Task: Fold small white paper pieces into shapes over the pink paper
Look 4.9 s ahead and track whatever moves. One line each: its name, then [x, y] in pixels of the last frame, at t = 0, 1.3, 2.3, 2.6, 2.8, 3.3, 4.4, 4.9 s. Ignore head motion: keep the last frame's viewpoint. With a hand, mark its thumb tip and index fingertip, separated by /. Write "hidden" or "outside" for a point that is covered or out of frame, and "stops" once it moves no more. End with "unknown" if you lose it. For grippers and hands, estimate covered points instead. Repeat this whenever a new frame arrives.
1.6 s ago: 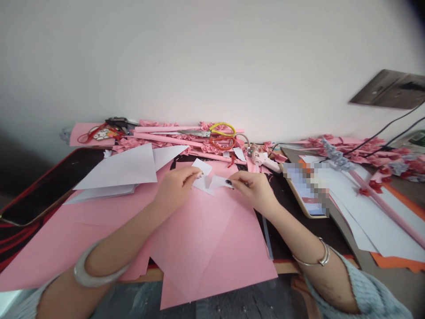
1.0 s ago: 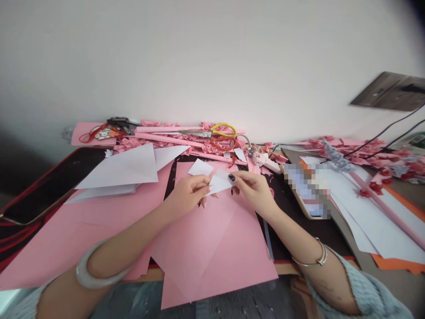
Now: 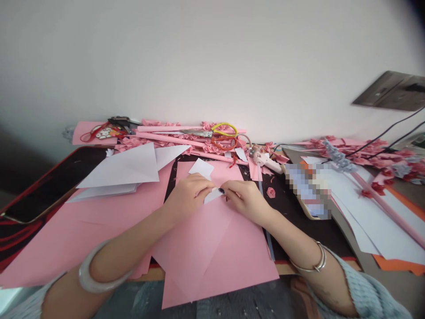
small white folded paper: [213, 195] [216, 183] [218, 200] [217, 200] [218, 199] [217, 199] stops
left hand: [212, 186]/[216, 191] [214, 186]/[216, 181] [211, 198]/[212, 200] [211, 195]/[213, 194] [212, 194]/[212, 196] [213, 194]/[212, 196] [212, 191]/[206, 201] [203, 201]/[211, 202]

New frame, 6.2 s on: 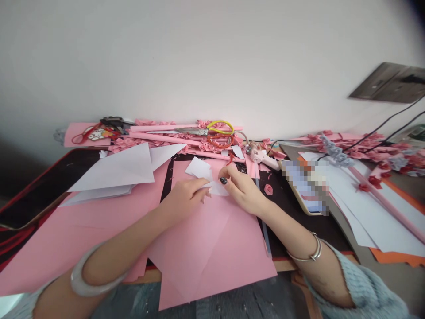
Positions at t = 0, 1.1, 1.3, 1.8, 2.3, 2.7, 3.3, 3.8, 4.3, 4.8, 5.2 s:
small white folded paper: [216, 188] [216, 202] [216, 202] [216, 201] [217, 200] [216, 197] [213, 194] [215, 198] stops
left hand: [208, 188]/[211, 194] [216, 192]/[216, 206] [215, 190]/[217, 206] [215, 190]/[218, 205] [216, 189]/[220, 201] [217, 187]/[220, 199] [205, 183]/[206, 182] [209, 194]/[210, 195] stops
right hand: [222, 179]/[222, 183] [219, 187]/[222, 195] [218, 186]/[221, 195] [218, 185]/[219, 194] [215, 184]/[220, 194] [217, 180]/[221, 192] [220, 185]/[223, 195] [219, 185]/[222, 189] [220, 188]/[222, 193] [221, 190]/[224, 196] [222, 192]/[224, 197]

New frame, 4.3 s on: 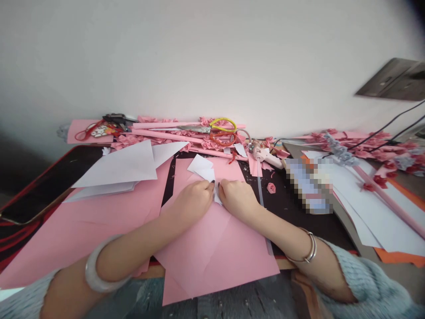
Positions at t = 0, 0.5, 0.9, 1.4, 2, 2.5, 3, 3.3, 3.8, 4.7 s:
small white folded paper: [216, 194] [218, 194] [217, 195] [218, 194] [218, 195] [212, 188] [210, 188] [209, 189] [215, 184] [227, 160]
white paper scrap: hidden hidden hidden hidden hidden [236, 171] [249, 145] [242, 148] stops
left hand: [213, 191]/[210, 196] [212, 191]/[212, 195] [211, 191]/[211, 195] [210, 191]/[210, 197] [209, 192]/[210, 198] [212, 190]/[216, 184] [206, 191]/[209, 184] [207, 191]/[208, 190] [205, 184]/[208, 195] [200, 177]/[208, 166]
right hand: [222, 186]/[225, 191] [223, 188]/[226, 194] [224, 190]/[226, 195] [226, 194]/[229, 201] [228, 197]/[228, 202] [243, 175]/[243, 185] [252, 146]/[251, 140] [236, 161]/[229, 159] [223, 181]/[228, 188] [234, 163]/[235, 159]

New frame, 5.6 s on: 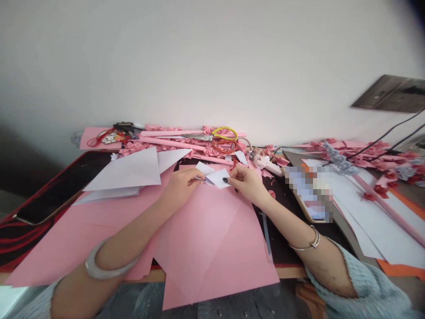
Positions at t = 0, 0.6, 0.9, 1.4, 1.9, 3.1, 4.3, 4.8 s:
small white folded paper: [218, 178] [218, 181] [218, 187] [218, 190] [217, 193] [218, 187] [218, 179] [216, 182]
small white paper square: [203, 167] [203, 167] [203, 167] [203, 167] [203, 167] [203, 167] [205, 171] [209, 176]
left hand: [199, 179]/[204, 180] [204, 182]/[207, 175] [212, 185]/[212, 187] [214, 187]/[211, 197] [216, 188]/[210, 199] [205, 178]/[198, 194] [204, 175]/[206, 178] [210, 181]/[206, 194]
right hand: [227, 179]/[231, 180] [226, 180]/[233, 178] [223, 181]/[225, 180] [220, 185]/[219, 184] [218, 187]/[215, 192] [230, 178]/[238, 187] [227, 177]/[236, 185] [224, 179]/[232, 181]

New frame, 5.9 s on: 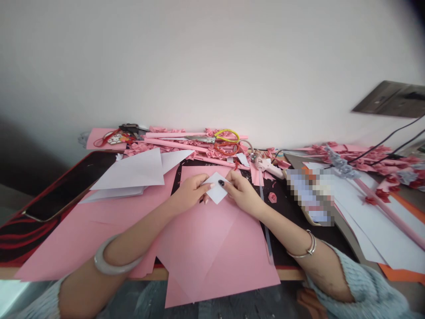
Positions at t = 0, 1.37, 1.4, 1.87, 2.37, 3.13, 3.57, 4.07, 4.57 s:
small white folded paper: [216, 188] [218, 191] [218, 191] [220, 170] [217, 171] stops
large creased white paper sheet: [136, 171] [136, 171] [136, 171] [124, 165] [131, 160] [219, 176] [208, 177] [215, 188] [213, 193]
left hand: [215, 184]/[211, 191] [212, 186]/[199, 195] [211, 185]/[197, 194] [166, 175]/[167, 154] [138, 169]/[149, 162] unknown
right hand: [223, 182]/[229, 187] [226, 185]/[231, 195] [226, 185]/[232, 195] [228, 175]/[233, 179] [231, 165]/[228, 164] [237, 174]/[237, 185] [230, 190]/[218, 173] [231, 187]/[224, 190] [230, 189]/[223, 192]

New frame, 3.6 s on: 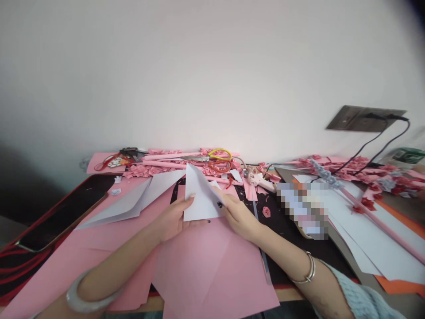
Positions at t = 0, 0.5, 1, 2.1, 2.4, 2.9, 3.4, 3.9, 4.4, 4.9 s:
large creased white paper sheet: [202, 196] [208, 207] [206, 212] [207, 217] [205, 216] [205, 218] [208, 216] [206, 219] [204, 218] [203, 220]
left hand: [197, 195]/[204, 196] [198, 204]/[203, 198] [197, 206]/[201, 201] unknown
right hand: [223, 207]/[211, 191] [223, 204]/[218, 207] [223, 205]/[217, 209] [225, 205]/[220, 206] [221, 213]/[217, 208] [225, 208]/[216, 203] [220, 214]/[217, 208] [224, 209]/[214, 202] [229, 208]/[211, 203] [223, 214]/[208, 208]

